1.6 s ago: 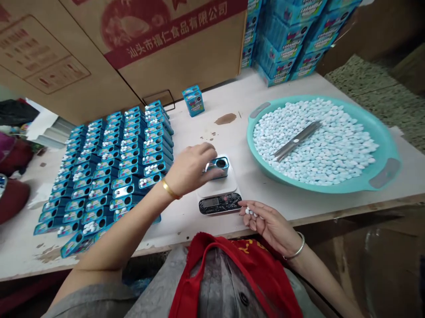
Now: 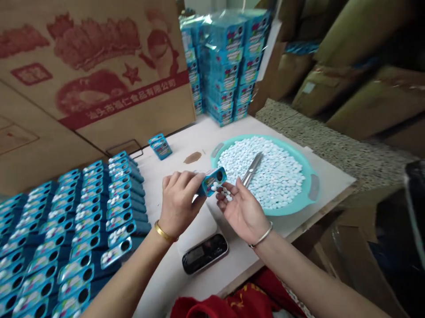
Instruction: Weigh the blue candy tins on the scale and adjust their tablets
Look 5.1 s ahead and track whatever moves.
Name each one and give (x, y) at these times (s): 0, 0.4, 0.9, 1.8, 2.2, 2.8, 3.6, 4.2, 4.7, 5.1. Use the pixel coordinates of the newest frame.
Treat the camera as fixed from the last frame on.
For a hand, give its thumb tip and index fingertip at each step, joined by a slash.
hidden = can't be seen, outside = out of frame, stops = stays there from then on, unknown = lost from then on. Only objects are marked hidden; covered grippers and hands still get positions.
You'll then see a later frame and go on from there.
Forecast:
blue candy tin: (211, 183) (229, 151) (221, 158) (191, 213) stops
handful of pale blue tablets: (225, 193) (249, 166) (243, 167) (235, 201) (237, 248) (250, 262) (229, 237) (265, 272) (239, 256) (237, 250)
left hand: (206, 191)/(207, 178) (229, 163)/(238, 162) (222, 169)/(233, 163) (192, 221)/(185, 211) (229, 266)/(228, 243) (246, 264)/(245, 259) (198, 214)/(201, 209) (256, 270)/(256, 265) (220, 240)/(223, 237) (219, 238)/(221, 224)
right hand: (237, 176)/(227, 181) (249, 156)/(250, 153) (242, 158)/(244, 158) (239, 194)/(231, 188) (238, 237)/(228, 231) (244, 248)/(234, 238) (230, 224)/(221, 219) (253, 255)/(242, 244) (237, 243)/(230, 236) (237, 237)/(226, 230)

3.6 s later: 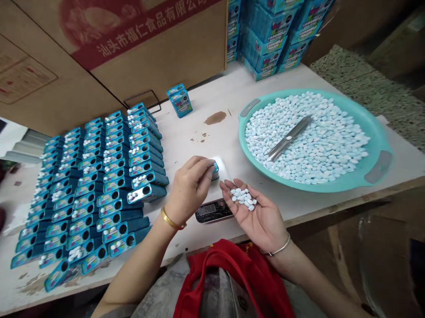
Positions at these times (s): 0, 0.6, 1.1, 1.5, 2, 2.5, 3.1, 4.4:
handful of pale blue tablets: (243, 198) (272, 234) (250, 216) (249, 211) (264, 235) (252, 226) (255, 225) (249, 223)
left hand: (214, 171)/(218, 166) (264, 231)/(265, 227) (235, 199)/(239, 196) (233, 196)/(238, 185) (262, 237)/(262, 235) (224, 194)/(230, 188) (203, 173)/(207, 166) (235, 195)/(237, 193)
right hand: (246, 187)/(238, 180) (263, 218)/(253, 207) (250, 205)/(244, 198) (250, 200)/(240, 192) (257, 219)/(247, 214) (247, 214)/(240, 209) (250, 214)/(242, 210) (243, 210)/(236, 211)

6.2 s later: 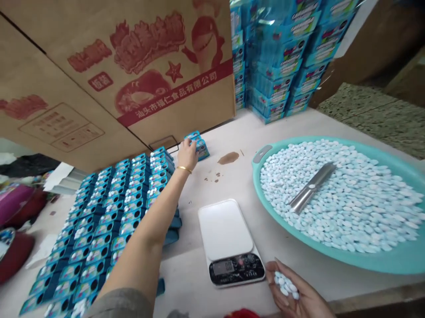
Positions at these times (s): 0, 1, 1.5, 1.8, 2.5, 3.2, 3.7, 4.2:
blue candy tin: (195, 149) (226, 212) (203, 148) stops
blue candy tin: (171, 237) (171, 237) (171, 237) (171, 237) (224, 224) (230, 223) (227, 220) (205, 152)
handful of pale blue tablets: (286, 285) outside (294, 301) (289, 295) (258, 276) (256, 276) (260, 270) (268, 261)
left hand: (197, 152)/(198, 145) (226, 232)/(221, 230) (200, 223)/(198, 214) (189, 234)/(189, 224) (216, 238)/(221, 226) (230, 220)/(235, 211) (235, 237)/(230, 211) (203, 153)/(203, 146)
right hand: (276, 263)/(271, 262) (274, 292)/(264, 299) (284, 276)/(275, 275) (280, 272)/(272, 272) (250, 253)/(241, 256) (248, 253)/(240, 259) (251, 250)/(244, 254) (257, 240)/(250, 243)

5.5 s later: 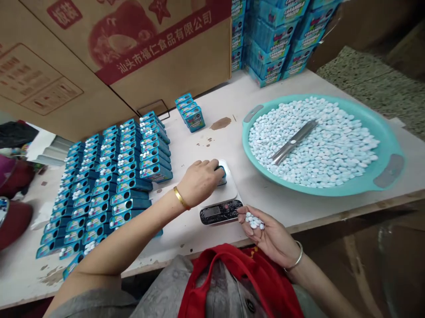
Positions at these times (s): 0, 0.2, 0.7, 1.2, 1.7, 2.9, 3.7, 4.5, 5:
handful of pale blue tablets: (254, 222) (258, 217) (261, 209) (246, 205) (226, 198) (246, 204) (233, 208) (263, 208) (252, 211)
left hand: (222, 179)/(217, 177) (212, 172)/(207, 163) (180, 174)/(183, 165) (202, 182)/(209, 173) (204, 184)/(207, 181) (196, 178)/(200, 173) (207, 187)/(210, 188) (202, 171)/(205, 167) (217, 172)/(219, 163)
right hand: (247, 207)/(241, 210) (251, 204)/(244, 205) (257, 197)/(248, 194) (241, 193)/(233, 193) (221, 186)/(213, 188) (241, 192)/(233, 191) (228, 195)/(220, 196) (258, 197)/(251, 196) (246, 197)/(241, 198)

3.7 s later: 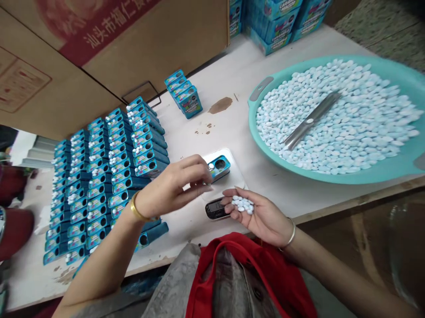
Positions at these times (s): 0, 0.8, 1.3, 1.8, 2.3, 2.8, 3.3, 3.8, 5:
blue candy tin: (216, 168) (216, 168) (218, 168) (192, 107) stops
blue candy tin: (150, 168) (150, 168) (150, 168) (150, 168) (148, 168) (191, 168) (217, 171) (217, 171) (222, 167)
handful of pale blue tablets: (242, 205) (276, 203) (265, 206) (265, 193) (261, 206) (261, 222) (271, 216) (271, 208) (250, 185)
left hand: (214, 188)/(216, 187) (205, 167)/(208, 162) (223, 167)/(225, 155) (189, 109)/(188, 99) (160, 156)/(152, 152) (190, 173)/(185, 172) (217, 169)/(208, 159) (218, 211)/(225, 200) (220, 178)/(228, 164)
right hand: (235, 190)/(227, 193) (270, 190)/(262, 189) (257, 191)/(250, 193) (256, 181)/(251, 179) (251, 197)/(251, 190) (252, 207)/(244, 208) (263, 202)/(256, 201) (266, 194)/(255, 190) (253, 166)/(247, 162)

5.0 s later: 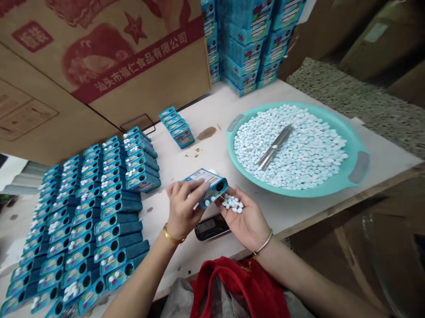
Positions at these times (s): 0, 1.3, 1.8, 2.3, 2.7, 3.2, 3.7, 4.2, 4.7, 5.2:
handful of pale blue tablets: (232, 204) (246, 219) (261, 235) (246, 221) (246, 218) (250, 227) (255, 235) (246, 224) stops
left hand: (207, 198)/(212, 186) (217, 216)/(208, 197) (264, 242)/(263, 242) (232, 217)/(234, 213) (221, 204)/(227, 196) (262, 240)/(261, 241) (249, 231)/(252, 229) (207, 188)/(209, 186) (267, 250)/(275, 258) (256, 238)/(273, 242)
right hand: (234, 186)/(228, 184) (246, 205)/(237, 200) (254, 224)/(247, 217) (242, 207)/(235, 202) (246, 205)/(238, 199) (257, 225)/(248, 218) (245, 219)/(241, 213) (244, 212)/(237, 208) (249, 222)/(240, 218) (247, 223)/(238, 217)

